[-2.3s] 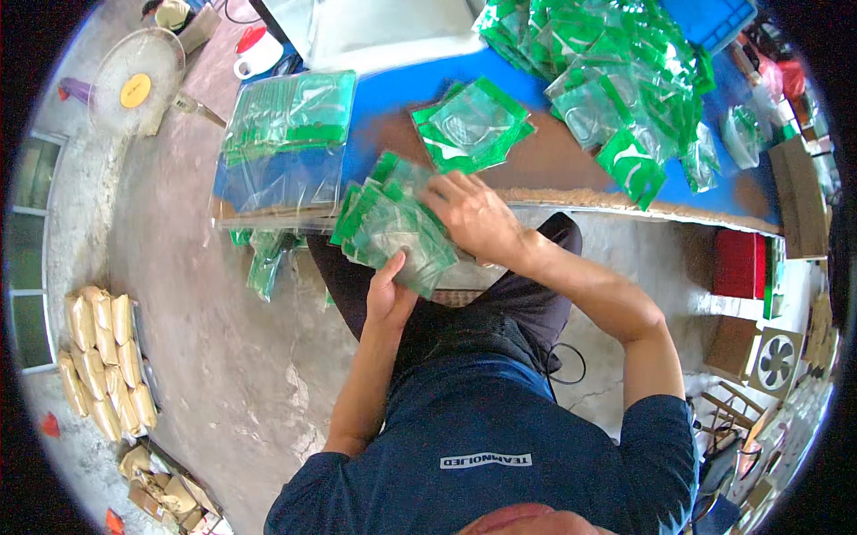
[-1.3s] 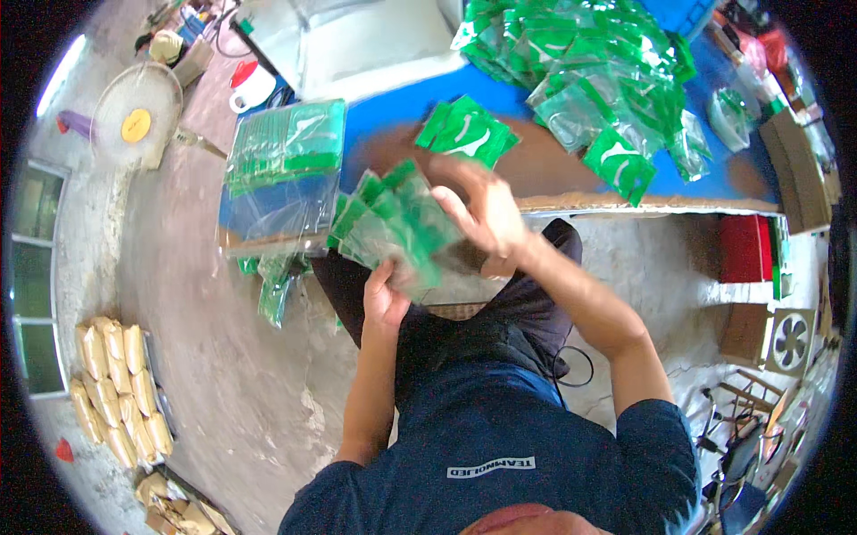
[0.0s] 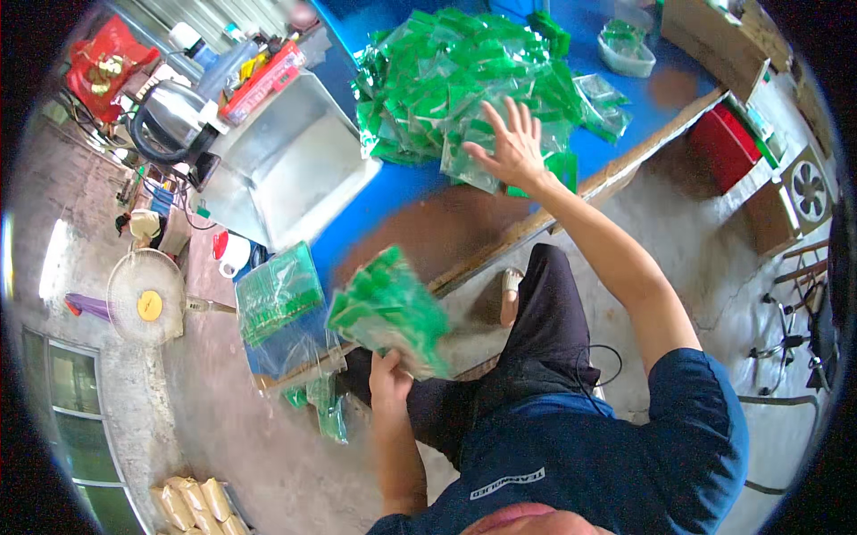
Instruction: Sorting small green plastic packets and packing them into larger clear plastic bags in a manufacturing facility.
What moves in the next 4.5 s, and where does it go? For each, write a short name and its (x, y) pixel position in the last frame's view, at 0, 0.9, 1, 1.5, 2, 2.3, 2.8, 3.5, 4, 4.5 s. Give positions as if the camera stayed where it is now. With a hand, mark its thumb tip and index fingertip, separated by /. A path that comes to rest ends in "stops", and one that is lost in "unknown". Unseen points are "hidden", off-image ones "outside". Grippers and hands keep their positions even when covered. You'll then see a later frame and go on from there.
stack of green plastic packets: (388, 312) (368, 342) (376, 337) (393, 330) (391, 324) (396, 341) (361, 348) (361, 340) (384, 352) (386, 337)
small green plastic packet: hidden (391, 230) (366, 245) hidden hidden hidden hidden hidden hidden hidden
small green plastic packet: (552, 174) (552, 174) (552, 174) (482, 212) (406, 306) hidden hidden hidden hidden hidden
small green plastic packet: hidden hidden hidden (403, 230) (403, 230) (403, 230) (393, 259) hidden hidden hidden
left hand: (394, 353)/(390, 328) (360, 369)/(368, 350) (368, 350)/(381, 332) (398, 351)/(397, 331) (390, 336)/(405, 318) (405, 351)/(394, 334) (373, 377)/(364, 349) (366, 356)/(372, 323) (390, 375)/(392, 352) (389, 354)/(395, 334)
right hand: (467, 145)/(486, 105) (417, 253)/(404, 232) (403, 277)/(381, 260) (480, 266)/(460, 238) (433, 342)/(391, 344) (392, 309)/(371, 285) (394, 218)/(399, 236) (393, 261)/(399, 259) (401, 298)/(399, 238) (406, 295)/(406, 267)

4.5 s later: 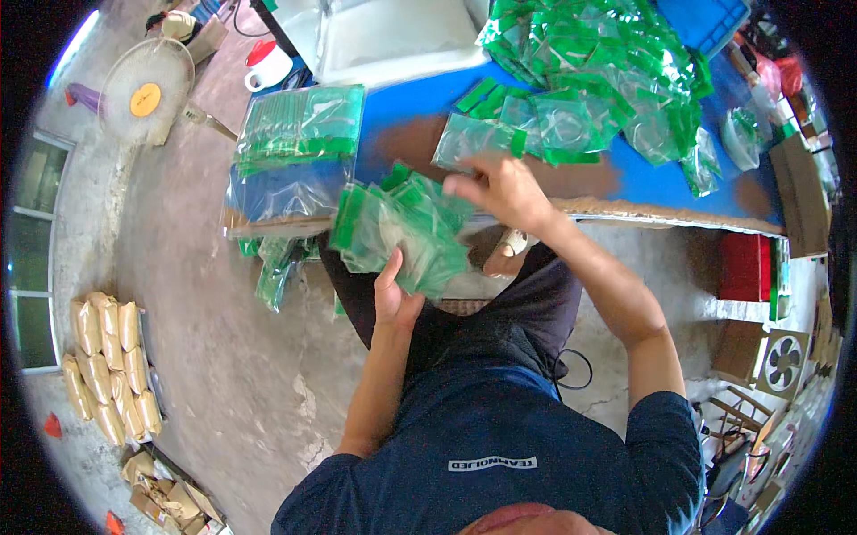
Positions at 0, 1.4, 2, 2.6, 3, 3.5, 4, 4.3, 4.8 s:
stack of green plastic packets: (399, 230) (398, 231) (396, 244) (374, 243) (423, 180) (454, 124) (462, 113) (462, 128) (467, 138)
small green plastic packet: hidden (551, 132) (551, 132) (452, 182) hidden hidden hidden hidden hidden
left hand: (394, 250)/(407, 232) (389, 258)/(398, 237) (382, 283)/(404, 253) (356, 280)/(371, 254) (402, 207)/(412, 187) (456, 165)/(398, 91) (469, 164)/(424, 85) (472, 171)/(428, 92) (472, 177)/(421, 101)
right hand: (455, 200)/(465, 172) (488, 193)/(493, 163) (552, 199)/(553, 183) (499, 216)/(489, 188) (527, 180)/(491, 182) (469, 178)/(493, 104) (466, 169)/(496, 95) (471, 167)/(498, 97) (469, 188)/(489, 114)

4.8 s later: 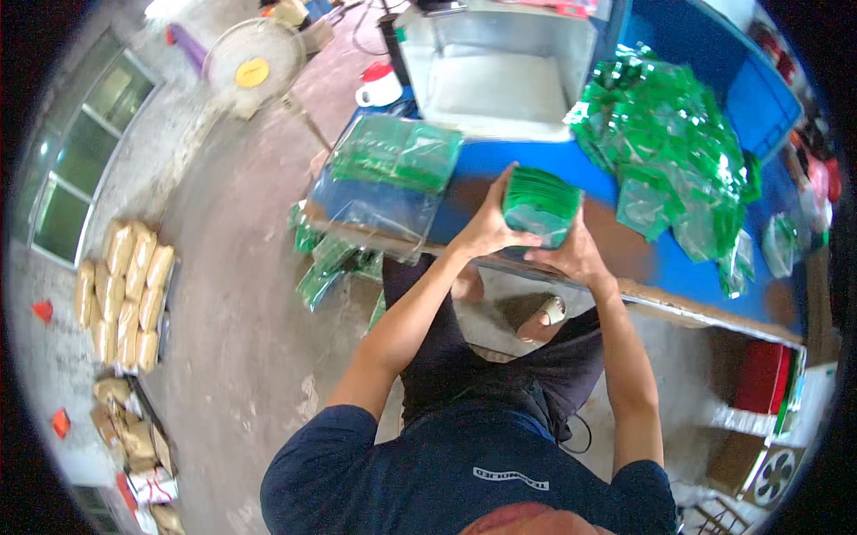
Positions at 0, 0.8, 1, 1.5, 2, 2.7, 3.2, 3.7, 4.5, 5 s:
stack of green plastic packets: (541, 206) (510, 248) (525, 233) (515, 222) (527, 225) (539, 198) (525, 185) (507, 194) (499, 206) (526, 187)
left hand: (536, 241)/(511, 164) (511, 252)/(522, 217) (529, 235)/(536, 208) (476, 207)/(511, 194) (481, 200)/(512, 205) (546, 232)/(531, 165) (530, 212)/(530, 183) (466, 192)/(493, 175) (470, 203)/(510, 188) (536, 224)/(517, 172)
right hand: (532, 249)/(563, 190) (554, 250)/(483, 267) (583, 241)/(544, 227) (524, 273)/(624, 201) (548, 231)/(579, 192) (530, 247)/(570, 186) (526, 234)/(560, 190) (508, 251)/(583, 152) (630, 189)/(642, 187) (531, 250)/(566, 177)

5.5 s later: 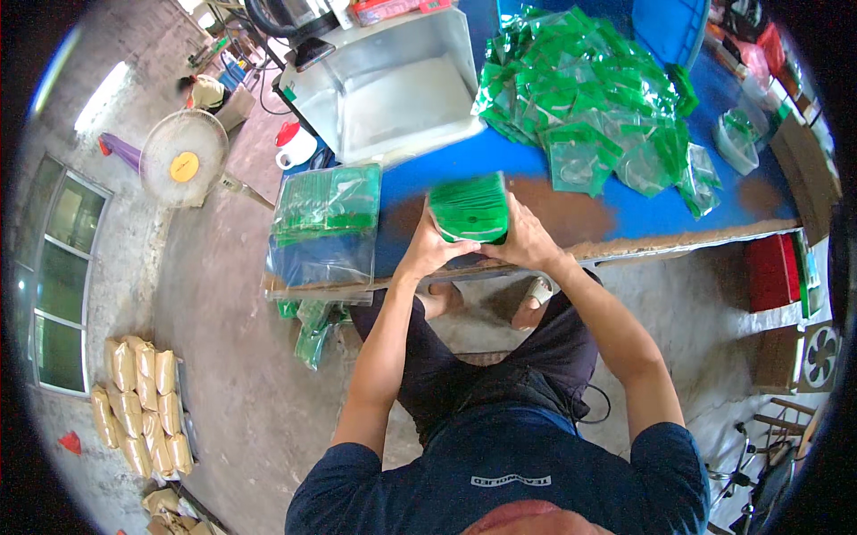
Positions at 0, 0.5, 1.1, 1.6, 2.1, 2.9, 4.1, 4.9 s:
stack of green plastic packets: (470, 209) (452, 217) (474, 216) (496, 208) (507, 207) (510, 192) (383, 221) hidden
large clear bag of packets: (324, 225) (324, 225) (324, 225) (323, 235) (345, 227) (359, 231) (376, 233) (443, 215)
left hand: (478, 246)/(457, 193) (452, 245)/(451, 219) (337, 275)/(305, 250) (351, 288)/(345, 267) (359, 291)/(330, 264) (361, 273)/(357, 260) (304, 214)/(301, 207) (390, 211)/(386, 181)
right hand: (483, 246)/(497, 196) (473, 261)/(503, 200) (484, 247)/(527, 171) (501, 232)/(535, 186) (511, 232)/(547, 186) (518, 210)/(550, 164) (392, 204)/(392, 203) (467, 209)/(489, 175)

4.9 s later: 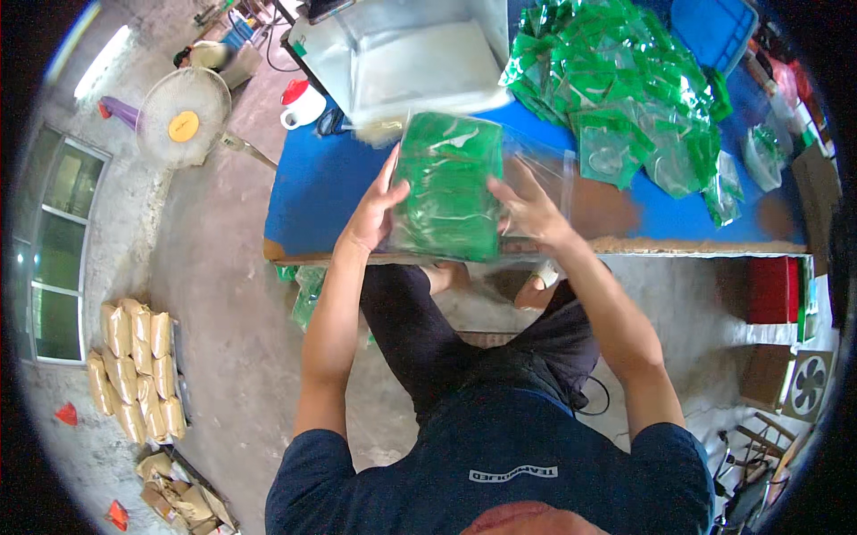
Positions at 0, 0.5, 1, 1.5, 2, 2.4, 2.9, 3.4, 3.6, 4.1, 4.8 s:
large clear bag of packets: (462, 187) (474, 196) (470, 198) (468, 197) (470, 194) (474, 196) (486, 193) (485, 194) (490, 190) (465, 191) (459, 197)
left hand: (407, 180)/(402, 146) (406, 247)/(397, 187) (386, 237)/(368, 190) (359, 232)/(345, 195) (400, 232)/(387, 202) (404, 232)/(401, 186) (416, 208)/(395, 165) (428, 208)/(417, 163) (445, 222)/(413, 168) (428, 287)/(415, 285) (427, 311)/(417, 310)
right hand: (491, 185)/(515, 150) (515, 239)/(518, 228) (498, 260)/(504, 246) (507, 243)/(512, 230) (501, 218)/(509, 238) (478, 214)/(482, 232) (517, 228)/(524, 229) (479, 274)/(474, 252) (469, 262)/(462, 238) (432, 273)/(415, 247) (446, 284)/(431, 255)

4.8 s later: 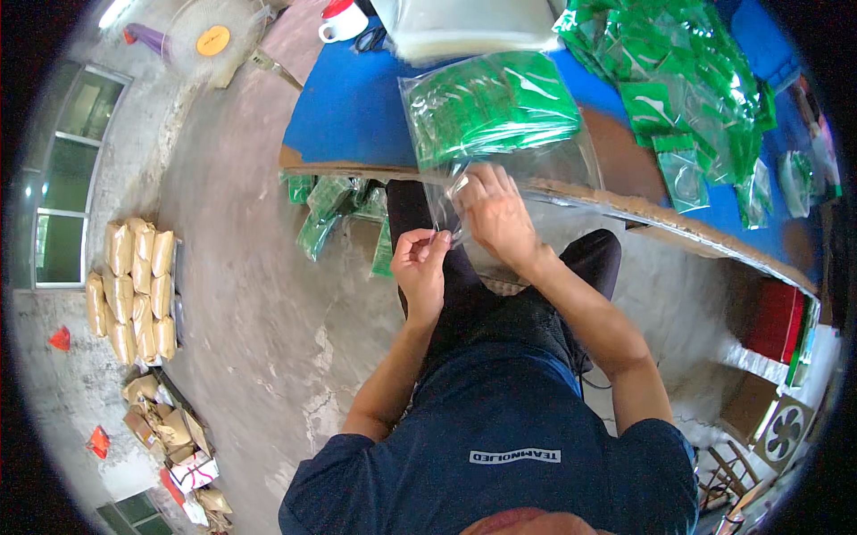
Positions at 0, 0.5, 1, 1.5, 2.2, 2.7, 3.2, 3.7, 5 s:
large clear bag of packets: (495, 123) (489, 128) (505, 120) (517, 127) (521, 134) (515, 68) (512, 83) (522, 86) (510, 148)
thin adhesive backing strip: hidden hidden (447, 219) (661, 346) (662, 341) (662, 335) (662, 335) hidden hidden
left hand: (441, 236)/(431, 233) (422, 239)/(414, 234) (473, 98)/(435, 85) (469, 109)/(441, 77) (425, 201)/(438, 191) (368, 9)/(370, 8) (388, 33)/(395, 24) (360, 24)/(370, 21) (382, 102)/(369, 100)
right hand: (466, 209)/(456, 177) (444, 239)/(444, 228) (469, 246)/(469, 239) (688, 341)/(693, 341) (610, 212)/(604, 198) (655, 33)/(649, 34) (635, 44)/(620, 35) (654, 43)/(636, 39) (616, 130)/(628, 133)

